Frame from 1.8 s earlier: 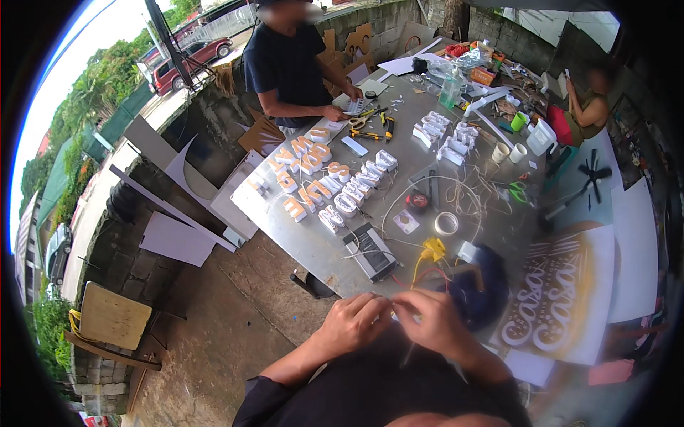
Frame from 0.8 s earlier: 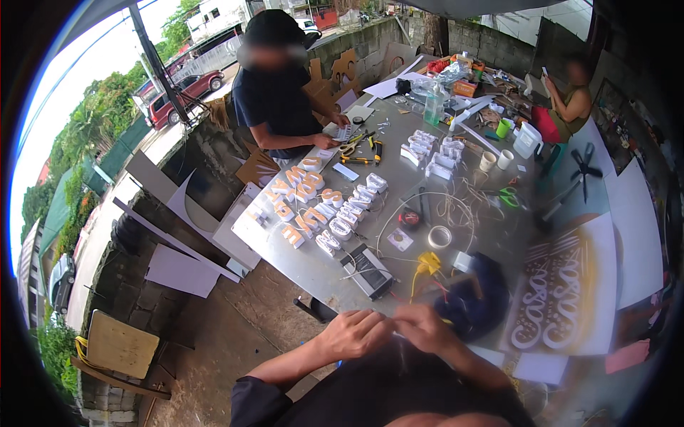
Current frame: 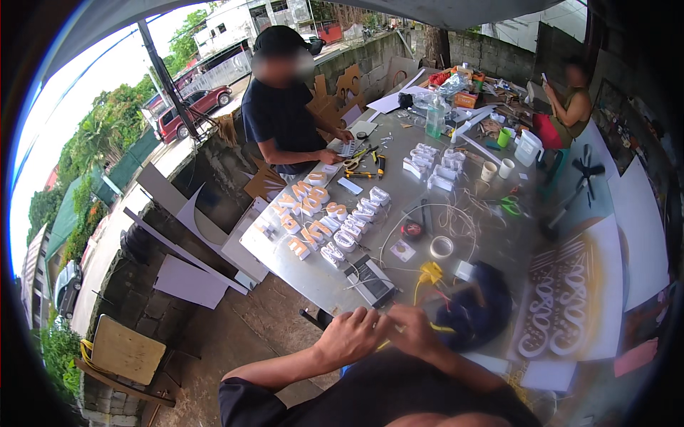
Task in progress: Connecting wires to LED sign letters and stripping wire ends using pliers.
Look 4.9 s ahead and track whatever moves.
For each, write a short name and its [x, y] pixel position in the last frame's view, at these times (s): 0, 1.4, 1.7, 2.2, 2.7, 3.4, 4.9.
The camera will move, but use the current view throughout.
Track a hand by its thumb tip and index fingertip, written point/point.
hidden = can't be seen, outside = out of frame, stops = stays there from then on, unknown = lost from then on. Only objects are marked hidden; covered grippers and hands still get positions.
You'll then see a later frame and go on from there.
short white two-strand wire: [387, 333] [387, 349] [388, 354] [391, 355] [392, 329] [387, 338] [428, 344]
left hand: [378, 331]/[376, 322] [380, 335]/[374, 336] [377, 339]/[372, 342] [384, 341]/[380, 336] [386, 325]/[388, 319] [396, 328]/[397, 322] [422, 326]/[421, 328]
right hand: [384, 325]/[392, 324] [389, 335]/[389, 335] [387, 338]/[389, 339] [395, 336]/[396, 337] [399, 324]/[399, 329] [405, 333]/[408, 332] [432, 324]/[434, 326]

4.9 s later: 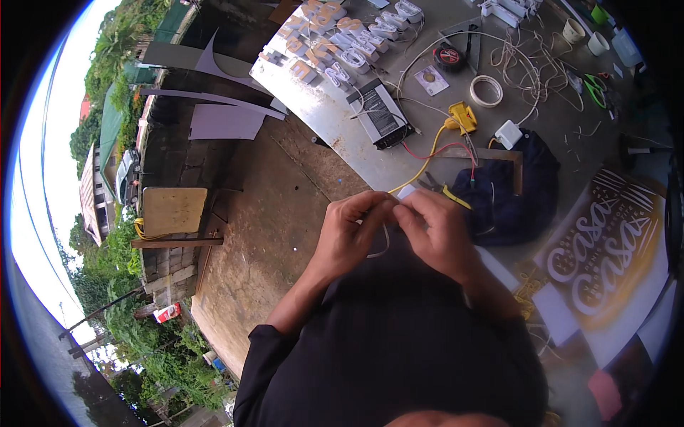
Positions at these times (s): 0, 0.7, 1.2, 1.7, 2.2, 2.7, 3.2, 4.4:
short white two-strand wire: [386, 235] [425, 230] [413, 213] [406, 201] [394, 208] [365, 198] [331, 158] [287, 156]
yellow-handled wire stripper pliers: [447, 193] [447, 193] [447, 193] [447, 193] [447, 193] [447, 193] [438, 196] [418, 209]
left hand: [388, 204]/[391, 204] [414, 226]/[417, 212] [416, 207]/[416, 203] [400, 202]/[408, 208] [389, 208]/[392, 220] [358, 195]/[362, 203] [329, 155]/[331, 165] [282, 155]/[291, 158]
right hand: [398, 208]/[406, 210] [418, 172]/[424, 184] [414, 175]/[421, 184] [421, 194]/[427, 198] [404, 217]/[407, 202] [371, 203]/[375, 196] [431, 211]/[445, 201] [400, 227]/[410, 210]

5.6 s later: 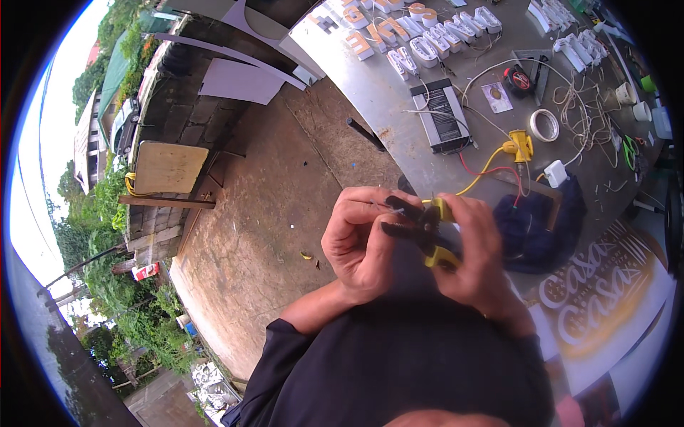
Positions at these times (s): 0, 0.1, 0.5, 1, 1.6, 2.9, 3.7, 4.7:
short white two-strand wire: [383, 208] [389, 209] [420, 207] [417, 200] [404, 197] [386, 235] [317, 292] [252, 264]
yellow-handled wire stripper pliers: [425, 228] [431, 229] [449, 224] [443, 220] [433, 216] [418, 245] [382, 249] [304, 273]
left hand: [386, 219]/[389, 219] [392, 219]/[395, 219] [412, 210]/[418, 212] [411, 204]/[408, 198] [402, 201]/[396, 198] [385, 237]/[386, 252] [312, 298]/[314, 316] [252, 259]/[255, 262]
right hand: [433, 246]/[447, 193] [440, 245]/[451, 195] [450, 242]/[452, 211] [445, 238]/[450, 207] [434, 237]/[438, 201] [423, 251]/[426, 231] [379, 265]/[381, 259] [321, 286]/[297, 254]

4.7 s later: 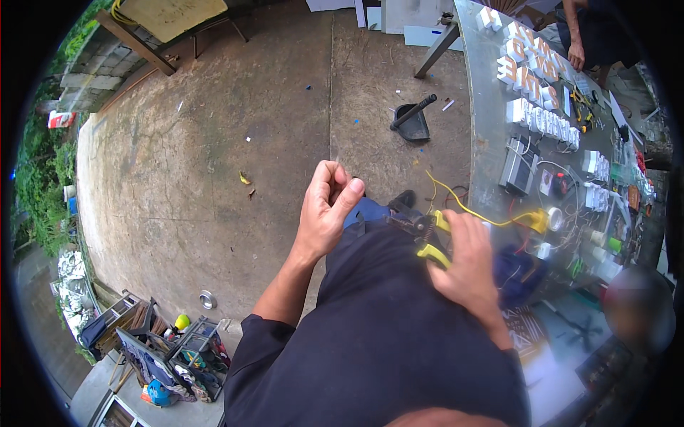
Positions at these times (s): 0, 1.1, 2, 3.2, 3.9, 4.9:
short white two-strand wire: [344, 181] [364, 179] [365, 202] [349, 255] [348, 267] [348, 266]
yellow-handled wire stripper pliers: [425, 235] [425, 229] [416, 231] [412, 240] [399, 259] [391, 260]
left hand: [358, 176]/[346, 180] [358, 177]/[371, 180] [362, 199]/[375, 199] [348, 207]/[366, 222] [350, 235]/[364, 239] [351, 248]/[356, 250]
right hand: [432, 257]/[444, 212] [416, 252]/[440, 216] [405, 253]/[431, 216] [400, 262]/[423, 219] [398, 277]/[416, 231] [386, 279]/[400, 236]

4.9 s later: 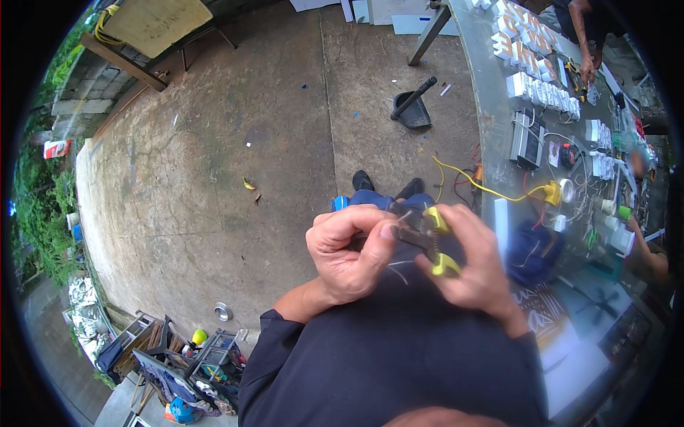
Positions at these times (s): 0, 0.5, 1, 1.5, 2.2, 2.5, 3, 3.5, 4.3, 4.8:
short white two-strand wire: [387, 246] [384, 248] [388, 248] [392, 250] [392, 246] [391, 244] [392, 242] [393, 256] [454, 247] [344, 191]
yellow-handled wire stripper pliers: [426, 237] [427, 236] [426, 234] [430, 233] [424, 230] [420, 229] [423, 226] [438, 215] [466, 256] [469, 230]
left hand: [388, 224]/[392, 226] [385, 224]/[392, 228] [388, 222]/[391, 227] [391, 223]/[406, 223] [394, 223]/[396, 222] [391, 219]/[392, 223] [392, 216]/[393, 220] [408, 205]/[425, 196] [458, 253]/[430, 268] [366, 225]/[337, 226]
right hand: [422, 259]/[433, 210] [424, 256]/[434, 208] [431, 250]/[437, 213] [427, 256]/[425, 225] [425, 244]/[427, 215] [424, 244]/[425, 213] [426, 238]/[426, 210] [445, 227]/[452, 207] [467, 274]/[477, 248] [472, 255]/[482, 236]

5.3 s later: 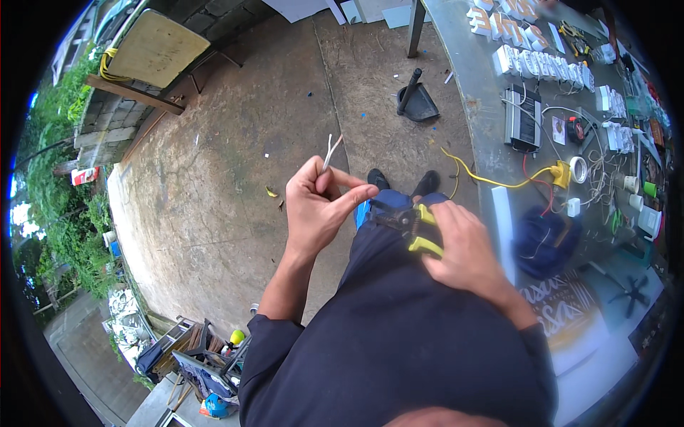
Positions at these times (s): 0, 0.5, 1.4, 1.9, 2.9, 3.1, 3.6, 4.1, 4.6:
short white two-strand wire: [327, 161] [390, 128] [525, 155] [520, 129] [522, 137] [536, 150] [539, 162] [535, 160] [524, 152]
yellow-handled wire stripper pliers: [413, 224] [508, 193] [556, 186] [544, 160] [578, 175] [565, 193] [561, 189] [559, 185] [544, 186]
left hand: [370, 182]/[324, 191] [370, 108]/[389, 99] [514, 145]/[523, 142] [487, 153]/[459, 141] [521, 136]/[522, 149] [528, 152]/[525, 155] [530, 162]/[528, 159] [528, 159]/[521, 156] [522, 154]/[516, 152]
right hand: [428, 247]/[434, 218] [504, 228]/[483, 192] [540, 223]/[547, 155] [530, 188]/[536, 127] [575, 217]/[557, 152] [559, 234]/[555, 167] [552, 229]/[552, 161] [551, 228]/[547, 159] [534, 223]/[540, 160]

